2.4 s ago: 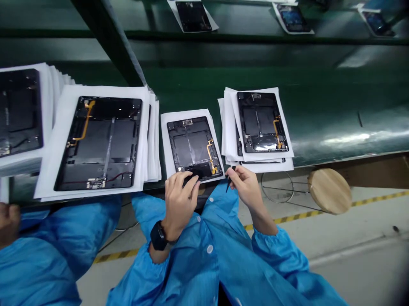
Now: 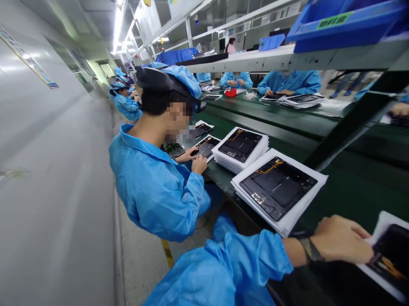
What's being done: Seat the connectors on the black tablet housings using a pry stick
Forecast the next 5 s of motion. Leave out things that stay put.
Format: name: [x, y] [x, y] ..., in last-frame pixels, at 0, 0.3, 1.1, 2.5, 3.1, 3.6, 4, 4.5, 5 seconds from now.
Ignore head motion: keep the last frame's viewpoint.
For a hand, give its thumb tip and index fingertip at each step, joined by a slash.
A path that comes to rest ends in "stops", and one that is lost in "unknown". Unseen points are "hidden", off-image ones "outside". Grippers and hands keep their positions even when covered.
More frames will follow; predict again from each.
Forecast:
black tablet housing on white foam sheet: [393, 259] outside [359, 258] outside stops
left hand: [381, 252]/[379, 241] outside outside outside outside outside outside stops

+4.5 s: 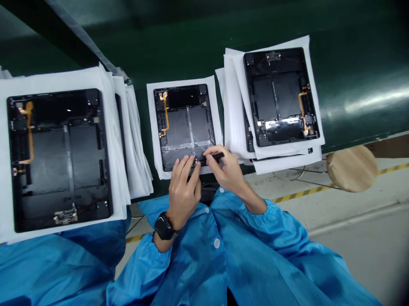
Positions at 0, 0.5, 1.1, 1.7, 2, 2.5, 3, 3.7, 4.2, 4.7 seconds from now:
black pry stick: [213, 156] [212, 157] [214, 156] [217, 152] stops
right hand: [209, 156]/[205, 157] [208, 156]/[204, 157] [209, 155]/[204, 156] [213, 151]/[209, 151] stops

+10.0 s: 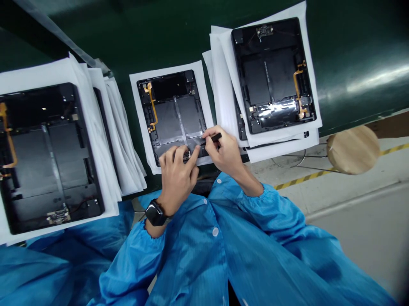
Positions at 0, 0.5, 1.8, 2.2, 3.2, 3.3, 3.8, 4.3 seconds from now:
left hand: [191, 164]/[198, 148] [189, 166]/[197, 152] stops

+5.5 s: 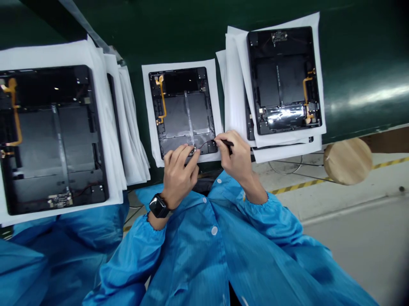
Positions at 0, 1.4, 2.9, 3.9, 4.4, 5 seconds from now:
black pry stick: [225, 143] [228, 144] [222, 143] [223, 140] [222, 140] [197, 156]
left hand: [192, 164]/[203, 151] [177, 173]/[179, 159] [163, 163]/[171, 164] [169, 162]/[168, 160] [171, 161]/[172, 162] [168, 160]/[168, 167]
right hand: [219, 141]/[214, 144] [221, 142]/[217, 142] [213, 141]/[210, 141] [213, 138]/[213, 135] [214, 139]/[214, 136] [190, 157]/[188, 160]

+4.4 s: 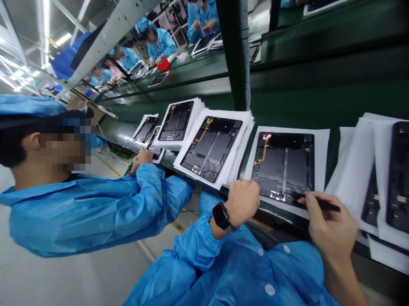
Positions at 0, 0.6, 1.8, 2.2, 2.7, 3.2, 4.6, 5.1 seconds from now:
black pry stick: [318, 203] [284, 200] [266, 192] [272, 191] [268, 193] [266, 192] [272, 193] [273, 194]
right hand: [309, 196]/[309, 195] [278, 196]/[274, 197] [259, 187]/[256, 192] [265, 187]/[261, 191] [262, 187]/[258, 191] [261, 187]/[256, 191] [268, 188]/[263, 192] [269, 189]/[264, 193]

